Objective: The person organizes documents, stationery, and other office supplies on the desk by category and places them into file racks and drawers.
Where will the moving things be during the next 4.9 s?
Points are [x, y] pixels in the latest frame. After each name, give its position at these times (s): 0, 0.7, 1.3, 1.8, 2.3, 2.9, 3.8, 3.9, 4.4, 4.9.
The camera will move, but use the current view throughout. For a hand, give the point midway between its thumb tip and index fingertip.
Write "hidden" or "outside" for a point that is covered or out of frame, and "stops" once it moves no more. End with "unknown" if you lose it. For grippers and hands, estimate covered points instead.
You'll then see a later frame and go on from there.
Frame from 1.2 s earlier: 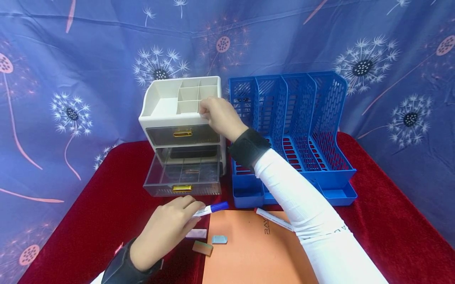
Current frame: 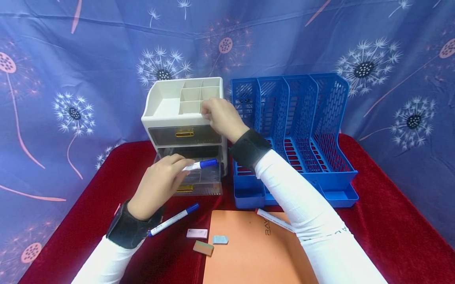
white marker with blue cap: [191, 166] [191, 163] [191, 169] [190, 171] [189, 171] [188, 175] [188, 191] stops
left hand: [194, 170] [195, 168] [195, 171] [194, 173] [193, 173] [192, 170] [187, 177] [188, 179] [193, 198] [188, 213]

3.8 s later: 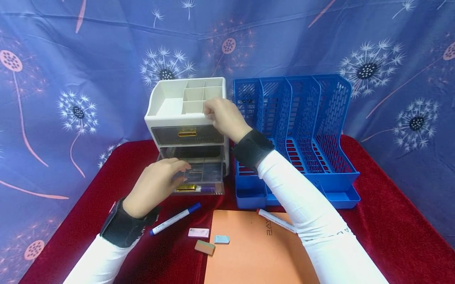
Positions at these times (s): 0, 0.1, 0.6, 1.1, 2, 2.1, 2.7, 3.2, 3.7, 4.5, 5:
white marker with blue cap: [175, 219] [175, 219] [175, 219] [175, 219] [179, 217] [179, 216] [180, 217] [184, 221] [189, 215] [189, 178] [190, 168]
left hand: [190, 176] [190, 179] [195, 197] [190, 212] [180, 221] [180, 222] [181, 221] [186, 225] [189, 221] [190, 182] [190, 171]

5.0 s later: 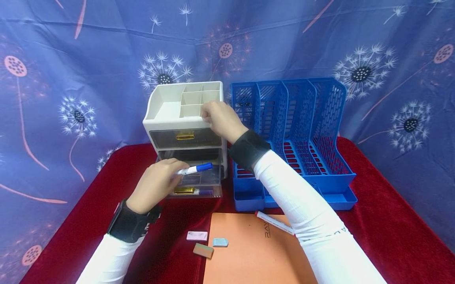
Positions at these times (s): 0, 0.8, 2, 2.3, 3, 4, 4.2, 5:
white marker with blue cap: [188, 170] [189, 170] [190, 175] [190, 174] [182, 177] stops
left hand: [188, 174] [191, 173] [191, 179] [192, 178] [191, 177] [237, 189] [249, 199] [279, 225]

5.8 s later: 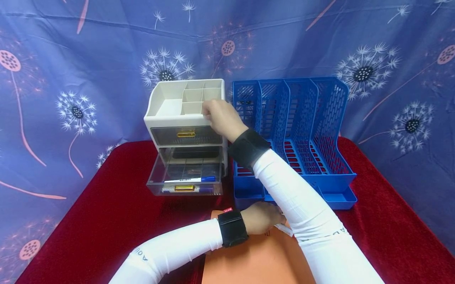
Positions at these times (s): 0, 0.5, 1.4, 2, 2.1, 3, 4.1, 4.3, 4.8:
white marker with red cap: [280, 226] [281, 227] [268, 220] [239, 192] [234, 186] [211, 168] [193, 162] [192, 163] [191, 168]
left hand: [284, 229] [283, 227] [263, 216] [237, 192] [231, 187] [208, 172] [191, 164] [192, 167] [191, 171]

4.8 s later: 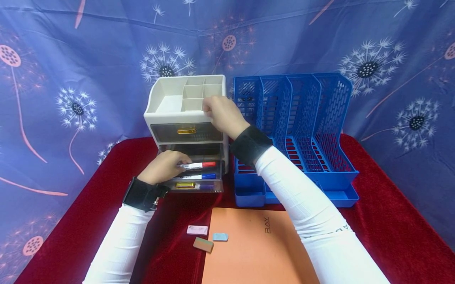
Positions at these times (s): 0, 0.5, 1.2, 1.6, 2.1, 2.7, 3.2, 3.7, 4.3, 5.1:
left hand: [191, 168] [192, 171] [192, 172] [192, 171] [189, 165] [196, 178] [202, 189] [200, 191] [197, 189] [193, 180]

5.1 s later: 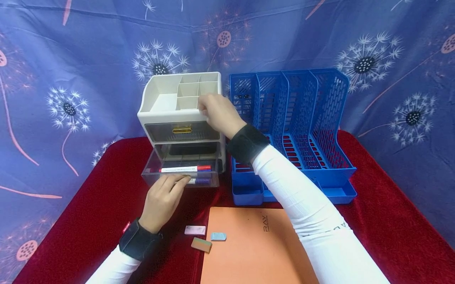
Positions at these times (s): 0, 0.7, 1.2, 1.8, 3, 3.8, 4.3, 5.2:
clear plastic drawer with gold handle: [183, 170] [185, 161] [187, 157] [189, 151] stops
left hand: [188, 180] [194, 170] [195, 162] [195, 153] [199, 168] stops

